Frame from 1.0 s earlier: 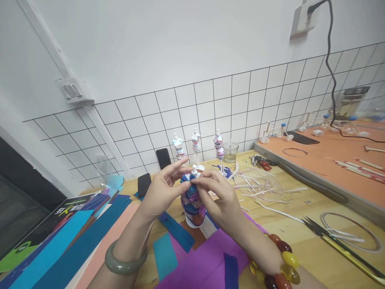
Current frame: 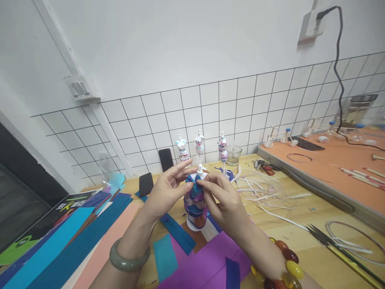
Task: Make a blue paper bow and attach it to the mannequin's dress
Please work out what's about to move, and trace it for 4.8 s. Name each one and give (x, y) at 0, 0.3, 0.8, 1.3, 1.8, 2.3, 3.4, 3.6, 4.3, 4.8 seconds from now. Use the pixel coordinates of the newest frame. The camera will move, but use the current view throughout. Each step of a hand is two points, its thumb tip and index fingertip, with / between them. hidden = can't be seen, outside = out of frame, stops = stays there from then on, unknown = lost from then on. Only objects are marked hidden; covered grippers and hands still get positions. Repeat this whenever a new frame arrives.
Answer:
small mannequin in layered paper dress: (197, 204) (197, 204) (194, 203) (186, 203) (178, 200) (182, 200) (188, 196) stops
blue paper bow: (195, 184) (194, 184) (192, 185) (185, 184) (182, 184) (183, 184) (187, 180) (187, 181) (194, 189) (193, 188)
left hand: (195, 183)/(193, 159) (195, 182)/(194, 159) (191, 183)/(189, 160) (183, 181)/(182, 162) (179, 185)/(181, 165) (183, 182)/(182, 165) (183, 178)/(173, 155) (183, 178)/(173, 156) (193, 190)/(187, 164) (194, 193)/(190, 165)
right hand: (208, 189)/(195, 182) (207, 193)/(193, 183) (201, 196)/(189, 184) (199, 198)/(185, 182) (197, 200)/(181, 184) (195, 201)/(182, 183) unknown

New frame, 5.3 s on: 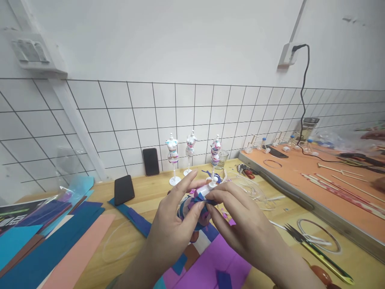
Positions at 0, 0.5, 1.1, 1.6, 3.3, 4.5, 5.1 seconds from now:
left hand: (201, 203)/(196, 170) (201, 201)/(194, 168) (198, 201)/(192, 168) (194, 198)/(187, 166) (192, 195)/(195, 180) (194, 197)/(204, 191) (195, 198)/(196, 181)
right hand: (214, 208)/(205, 203) (213, 208)/(201, 201) (214, 207)/(203, 198) (218, 200)/(206, 189) (235, 191)/(236, 186) (208, 205)/(198, 193) (207, 203)/(198, 192)

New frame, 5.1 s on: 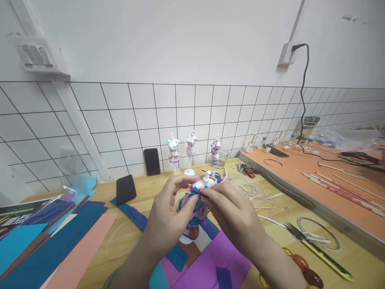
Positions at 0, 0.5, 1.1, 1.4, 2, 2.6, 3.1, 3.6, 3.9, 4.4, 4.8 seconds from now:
small mannequin in layered paper dress: (196, 210) (195, 209) (195, 209) (194, 209) (195, 209) (190, 208) (188, 208) (189, 209) (190, 209) (194, 210) (195, 211)
blue paper bow: (199, 193) (199, 193) (198, 193) (197, 191) (198, 192) (192, 186) (190, 187) (192, 191) (193, 189) (194, 194) (195, 195)
left hand: (195, 196)/(196, 179) (196, 196)/(195, 177) (195, 195)/(193, 177) (194, 194)/(193, 177) (194, 195)/(194, 176) (186, 185)/(182, 168) (182, 182)/(180, 168) (187, 187)/(186, 171) (188, 189)/(190, 177) (196, 193)/(199, 180) (195, 193)/(199, 180)
right hand: (207, 200)/(199, 190) (207, 201)/(200, 192) (207, 201)/(200, 191) (208, 199)/(199, 186) (207, 200)/(200, 190) (207, 195)/(201, 181) (209, 193)/(202, 184) (208, 196)/(199, 183) (210, 193)/(202, 180) (207, 203)/(197, 192) (208, 202)/(198, 192)

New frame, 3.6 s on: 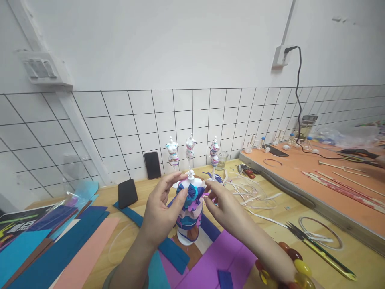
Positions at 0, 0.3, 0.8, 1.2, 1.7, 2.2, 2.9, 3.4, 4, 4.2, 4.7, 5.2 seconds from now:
small mannequin in layered paper dress: (189, 211) (190, 211) (194, 212) (194, 212) (196, 212) (196, 211) (188, 210) (183, 190) (176, 191) stops
blue paper bow: (191, 193) (192, 191) (193, 196) (193, 196) (196, 196) (195, 195) (188, 192) (177, 174) (169, 175) stops
short navy paper strip: (226, 281) (226, 281) (226, 281) (226, 281) (226, 281) (226, 281) (226, 281) (226, 281) (226, 281) (226, 281) outside outside
left hand: (186, 189)/(184, 174) (187, 191)/(188, 179) (195, 195)/(196, 182) (193, 195)/(197, 182) (195, 198)/(196, 180) (195, 197)/(195, 178) (180, 189)/(177, 167) (128, 176)/(122, 157) (111, 179)/(109, 159) (100, 180)/(97, 161) (98, 217)/(67, 206) (197, 223)/(208, 216)
right hand: (207, 197)/(198, 185) (209, 195)/(200, 182) (205, 204)/(195, 194) (206, 203)/(196, 194) (207, 203)/(198, 196) (207, 203)/(197, 194) (187, 174)/(183, 174) (174, 158)/(176, 166) (167, 161)/(167, 159) (184, 164)/(182, 156) (224, 275)/(212, 263) (231, 284)/outside

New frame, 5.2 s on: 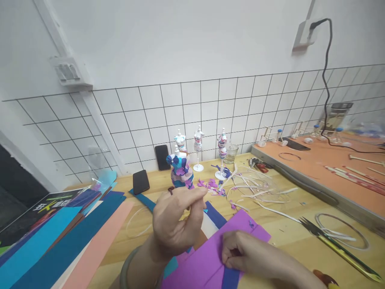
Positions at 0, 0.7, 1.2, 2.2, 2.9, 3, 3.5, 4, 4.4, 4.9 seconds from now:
short navy paper strip: (231, 275) (207, 263) (200, 263) (189, 253) (193, 238) (194, 234) (191, 238) (191, 240) (190, 243) (188, 248)
long teal paper strip: (150, 206) (150, 206) (164, 226) (156, 236) (153, 238) (153, 239) (153, 232) (153, 235) (153, 238) (155, 240)
left hand: (198, 201)/(207, 193) (174, 229)/(169, 237) (178, 225)/(172, 238) (198, 252)/(193, 240) (193, 245)/(195, 246) (192, 244)/(194, 241) (193, 241)/(194, 233) (195, 244)/(197, 234) (194, 248)/(193, 237) (187, 235)/(191, 234)
right hand: (234, 265)/(226, 268) (225, 247)/(220, 249) (216, 252)/(208, 251) (205, 263)/(204, 260) (204, 255)/(208, 261) (206, 249)/(209, 255) (204, 254)/(205, 263) (204, 251)/(204, 268) (204, 251)/(209, 271) (203, 255)/(207, 273)

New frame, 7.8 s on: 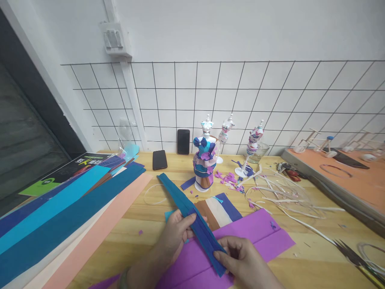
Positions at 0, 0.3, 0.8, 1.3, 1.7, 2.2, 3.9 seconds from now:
right hand: (211, 252)/(212, 259) (211, 251)/(212, 259) (210, 250)/(211, 258) (211, 249)/(213, 255) (209, 248)/(216, 260) (209, 249)/(220, 262) unknown

